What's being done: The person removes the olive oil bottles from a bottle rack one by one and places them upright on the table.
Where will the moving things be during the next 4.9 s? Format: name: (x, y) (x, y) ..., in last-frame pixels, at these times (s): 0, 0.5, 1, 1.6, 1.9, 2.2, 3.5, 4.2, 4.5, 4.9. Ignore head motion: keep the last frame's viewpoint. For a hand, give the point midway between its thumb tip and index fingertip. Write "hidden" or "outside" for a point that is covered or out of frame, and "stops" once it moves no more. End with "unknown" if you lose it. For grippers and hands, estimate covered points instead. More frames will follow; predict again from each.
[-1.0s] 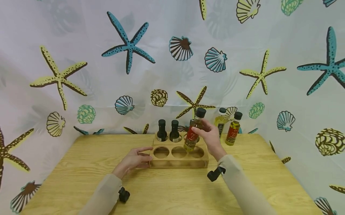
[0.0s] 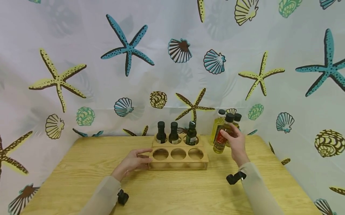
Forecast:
yellow oil bottle with red label: (223, 135) (230, 136) (234, 136) (241, 137) (245, 137) (246, 136) (249, 135) stops
right hand: (209, 124) (215, 125) (218, 126) (224, 126) (229, 125) (230, 125) (233, 125) (234, 126) (237, 126) (237, 128)

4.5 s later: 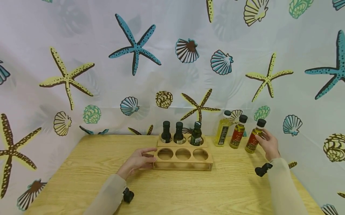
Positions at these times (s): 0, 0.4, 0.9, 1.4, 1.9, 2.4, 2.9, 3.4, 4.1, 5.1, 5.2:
right hand: (242, 128) (243, 130) (242, 132) (235, 135) (222, 135) (210, 135) (202, 133) (195, 131) (188, 125) (184, 125) (184, 125)

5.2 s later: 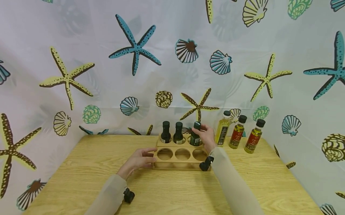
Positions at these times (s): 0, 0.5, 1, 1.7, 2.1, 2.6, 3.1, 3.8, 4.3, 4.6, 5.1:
small dark green square bottle: (196, 135) (196, 135) (197, 133) (201, 130) (207, 129) (212, 132) (219, 137) (224, 144) (226, 146) stops
right hand: (184, 125) (185, 124) (186, 121) (191, 118) (196, 117) (201, 120) (206, 124) (214, 131) (214, 133) (213, 133) (212, 134)

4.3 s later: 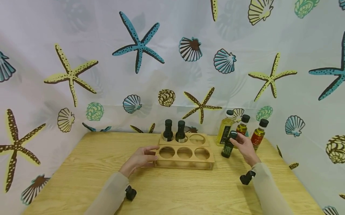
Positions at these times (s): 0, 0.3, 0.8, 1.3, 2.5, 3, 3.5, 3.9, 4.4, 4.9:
right hand: (217, 132) (215, 132) (214, 133) (215, 133) (219, 127) (215, 124) (204, 125) (195, 126) (187, 126) (179, 126)

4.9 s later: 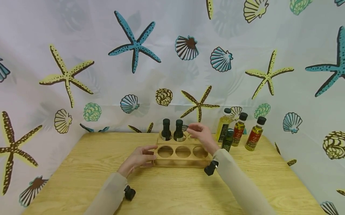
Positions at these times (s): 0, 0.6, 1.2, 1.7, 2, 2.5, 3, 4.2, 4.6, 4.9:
small dark round bottle with white label: (178, 131) (178, 131) (178, 131) (179, 132) (179, 132) (179, 131) (179, 131) (189, 129) (195, 131) (199, 133)
right hand: (177, 125) (174, 124) (172, 122) (168, 123) (168, 124) (167, 126) (168, 125) (177, 118) (183, 120) (187, 121)

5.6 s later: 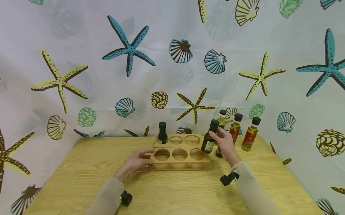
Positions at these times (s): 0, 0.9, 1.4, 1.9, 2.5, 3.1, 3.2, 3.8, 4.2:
small dark round bottle with white label: (210, 138) (226, 141) (235, 140) (238, 143) (237, 145) stops
right hand: (198, 126) (211, 128) (218, 128) (222, 131) (221, 133) (223, 135) stops

